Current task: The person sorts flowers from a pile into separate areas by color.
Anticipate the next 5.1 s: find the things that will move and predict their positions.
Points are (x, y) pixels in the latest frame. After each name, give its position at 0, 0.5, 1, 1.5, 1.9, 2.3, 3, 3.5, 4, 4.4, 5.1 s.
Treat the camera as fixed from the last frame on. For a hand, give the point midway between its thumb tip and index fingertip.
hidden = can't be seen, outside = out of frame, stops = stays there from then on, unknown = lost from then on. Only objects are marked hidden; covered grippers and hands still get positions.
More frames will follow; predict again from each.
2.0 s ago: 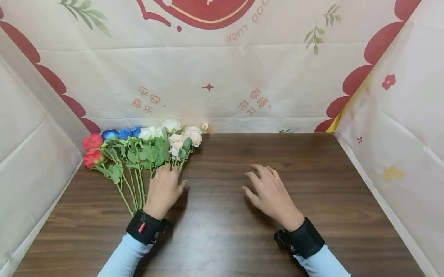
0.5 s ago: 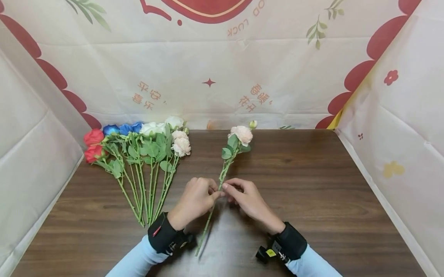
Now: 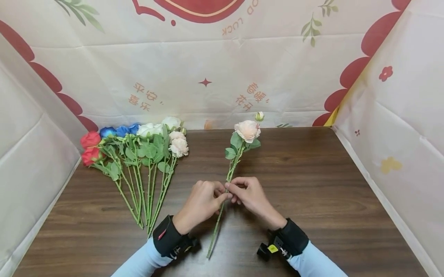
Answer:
pale pink flower with leaves: (234, 165) (273, 157) (312, 156) stops
left hand: (238, 196) (230, 186) (227, 184) (225, 184) (217, 179) (191, 170) (174, 178) (174, 179) (177, 180) (180, 180) (187, 177)
right hand: (233, 188) (279, 179) (324, 179) (330, 179) (329, 180) (325, 170) (276, 172) (266, 177) (266, 178) (265, 179) (263, 181)

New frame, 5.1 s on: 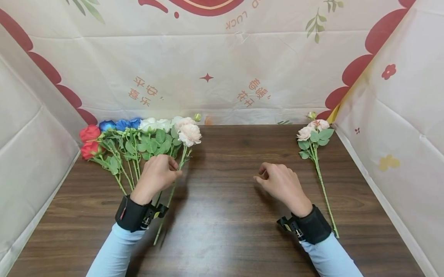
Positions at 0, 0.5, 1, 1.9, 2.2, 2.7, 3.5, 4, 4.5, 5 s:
pale pink double-bloom flower: (182, 162) (198, 164) (219, 170) (226, 167) (251, 160) (287, 156) (298, 157) stops
left hand: (188, 173) (203, 175) (225, 182) (229, 180) (225, 177) (224, 177) (224, 178) (224, 178) (215, 172) (175, 167)
right hand: (264, 177) (247, 184) (223, 202) (233, 200) (256, 186) (295, 177) (312, 177) (311, 174) (293, 170) (279, 175)

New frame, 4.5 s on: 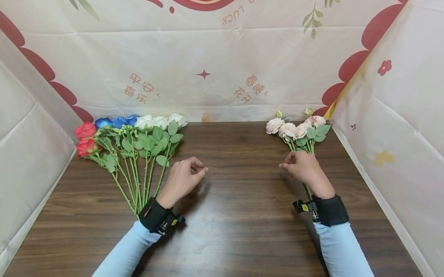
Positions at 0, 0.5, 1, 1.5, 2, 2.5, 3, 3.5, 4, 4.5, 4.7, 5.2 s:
white rose: (169, 150) (169, 150) (168, 151) (167, 151) (167, 143) (179, 146) (207, 152) (217, 156) (218, 159) (240, 154) (256, 153) (273, 152)
left hand: (212, 170) (173, 165) (167, 168) (165, 168) (165, 162) (184, 162) (213, 173) (226, 177) (228, 180) (218, 168) stops
right hand: (290, 166) (276, 171) (270, 175) (267, 177) (268, 177) (265, 178) (234, 186) (224, 193) (225, 197) (250, 184) (266, 179) (290, 174)

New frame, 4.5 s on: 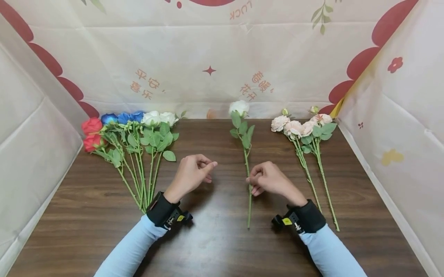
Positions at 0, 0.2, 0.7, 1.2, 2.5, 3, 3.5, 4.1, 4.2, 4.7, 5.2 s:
white rose: (246, 151) (261, 150) (279, 149) stops
white rose: (154, 148) (154, 148) (154, 148) (154, 148) (154, 148) (156, 148) (159, 146) (160, 136) (162, 137) (195, 150) (220, 156)
left hand: (223, 165) (221, 164) (221, 166) (221, 167) (179, 159) (162, 162) (163, 160) (168, 149) (170, 150) (203, 163) (227, 172)
right hand: (255, 182) (271, 177) (295, 172) (292, 175) (267, 174) (259, 179) (259, 179) (259, 179) (259, 179) (250, 181) (227, 191)

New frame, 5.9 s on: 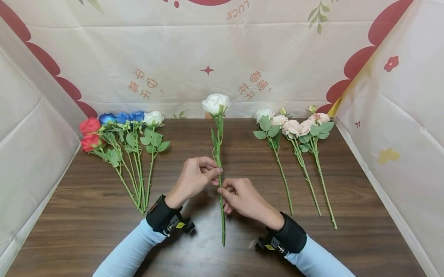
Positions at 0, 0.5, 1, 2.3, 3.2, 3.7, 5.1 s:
white rose: (219, 153) (233, 152) (257, 152) stops
white rose: (153, 147) (153, 147) (153, 147) (153, 147) (153, 148) (153, 144) (194, 146)
left hand: (228, 171) (219, 160) (215, 159) (206, 159) (158, 163) (156, 161) (200, 165)
right hand: (226, 195) (242, 185) (268, 176) (269, 169) (254, 178) (253, 178) (248, 180)

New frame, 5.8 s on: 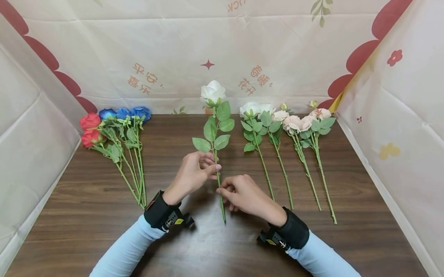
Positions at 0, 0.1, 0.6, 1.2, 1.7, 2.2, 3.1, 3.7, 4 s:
white rose: (214, 141) (214, 141) (214, 140) (229, 142) (233, 146) stops
left hand: (226, 164) (226, 165) (227, 164) (218, 162) (217, 163) (218, 163) (187, 148) (148, 154) (146, 156)
right hand: (226, 194) (226, 194) (228, 193) (243, 180) (249, 176) (250, 174) (246, 173) (239, 179) (238, 179)

